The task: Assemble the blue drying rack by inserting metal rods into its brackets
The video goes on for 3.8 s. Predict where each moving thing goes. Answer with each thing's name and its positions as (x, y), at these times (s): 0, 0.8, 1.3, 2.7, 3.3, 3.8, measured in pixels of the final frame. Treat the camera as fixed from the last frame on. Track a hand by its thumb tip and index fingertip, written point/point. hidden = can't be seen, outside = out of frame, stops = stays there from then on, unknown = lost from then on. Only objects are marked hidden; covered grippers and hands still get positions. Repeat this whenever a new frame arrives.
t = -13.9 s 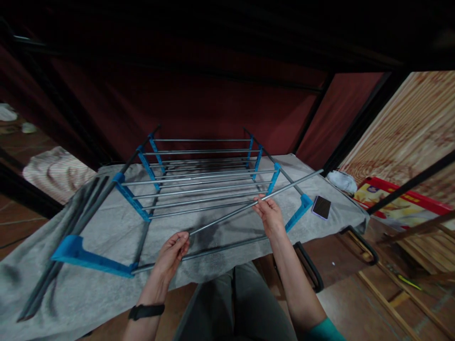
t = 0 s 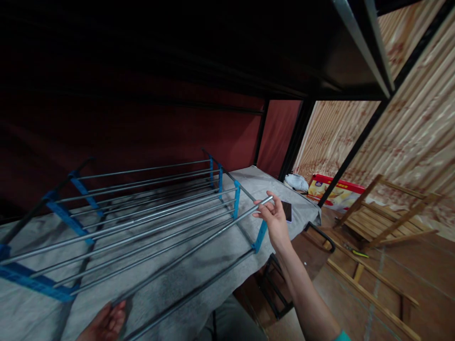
long silver metal rod: (199, 246) (225, 224) (212, 229) (169, 269) (164, 271) (164, 278)
left hand: (115, 314)/(112, 306) (134, 299)/(132, 295) (113, 312)/(106, 308) (82, 297)/(77, 289) (46, 313)/(48, 298) outside
right hand: (261, 206)/(268, 193) (233, 217)/(235, 209) (222, 219)/(224, 214) (230, 253)/(232, 248) (236, 250)/(240, 245) (241, 254)/(245, 249)

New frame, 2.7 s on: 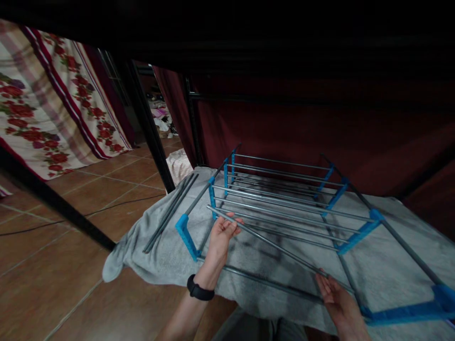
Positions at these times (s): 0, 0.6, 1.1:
left hand: (238, 222)/(233, 216) (233, 220)/(229, 212) (215, 213)/(212, 205)
right hand: (325, 279)/(328, 276) (334, 283)/(342, 284) (341, 294)/(349, 293)

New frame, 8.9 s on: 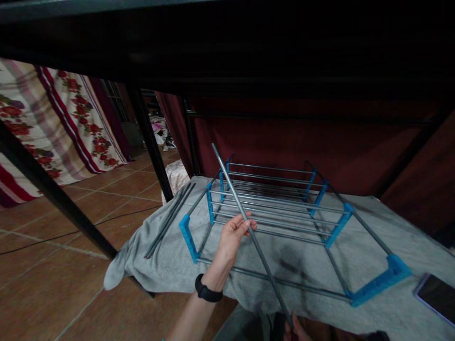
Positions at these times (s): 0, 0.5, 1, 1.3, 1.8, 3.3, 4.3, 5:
long silver metal rod: (250, 228) (246, 219) (242, 217) (242, 218) (242, 216) (243, 211) (336, 163) (311, 263)
left hand: (251, 221)/(252, 214) (253, 223)/(253, 217) (251, 223)/(251, 216) (253, 224)/(251, 217) (255, 226)/(252, 218) (257, 224)/(257, 221) (274, 249)/(277, 241) (267, 265)/(264, 257)

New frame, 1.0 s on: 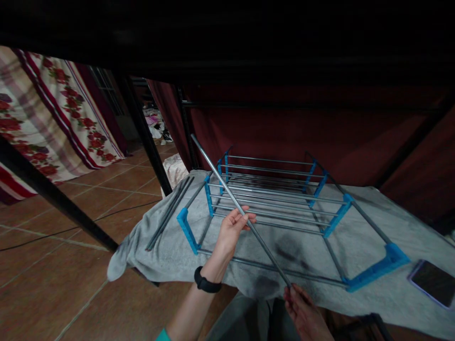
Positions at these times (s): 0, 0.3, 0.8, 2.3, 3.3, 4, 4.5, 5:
long silver metal rod: (240, 209) (240, 210) (240, 208) (241, 203) (337, 151) (309, 253) (304, 256) (294, 253)
left hand: (249, 215)/(249, 208) (251, 216)/(249, 209) (254, 218)/(250, 210) (255, 216)/(255, 212) (272, 240)/(276, 232) (265, 255)/(263, 247) (265, 255)/(261, 248) (252, 246)/(248, 240)
right hand: (293, 293)/(292, 290) (299, 290)/(302, 287) (301, 288)/(303, 283) (307, 285)/(302, 289) (302, 273)/(297, 271) (428, 269)/(420, 262) (449, 281)/(438, 276) (454, 289)/(447, 298)

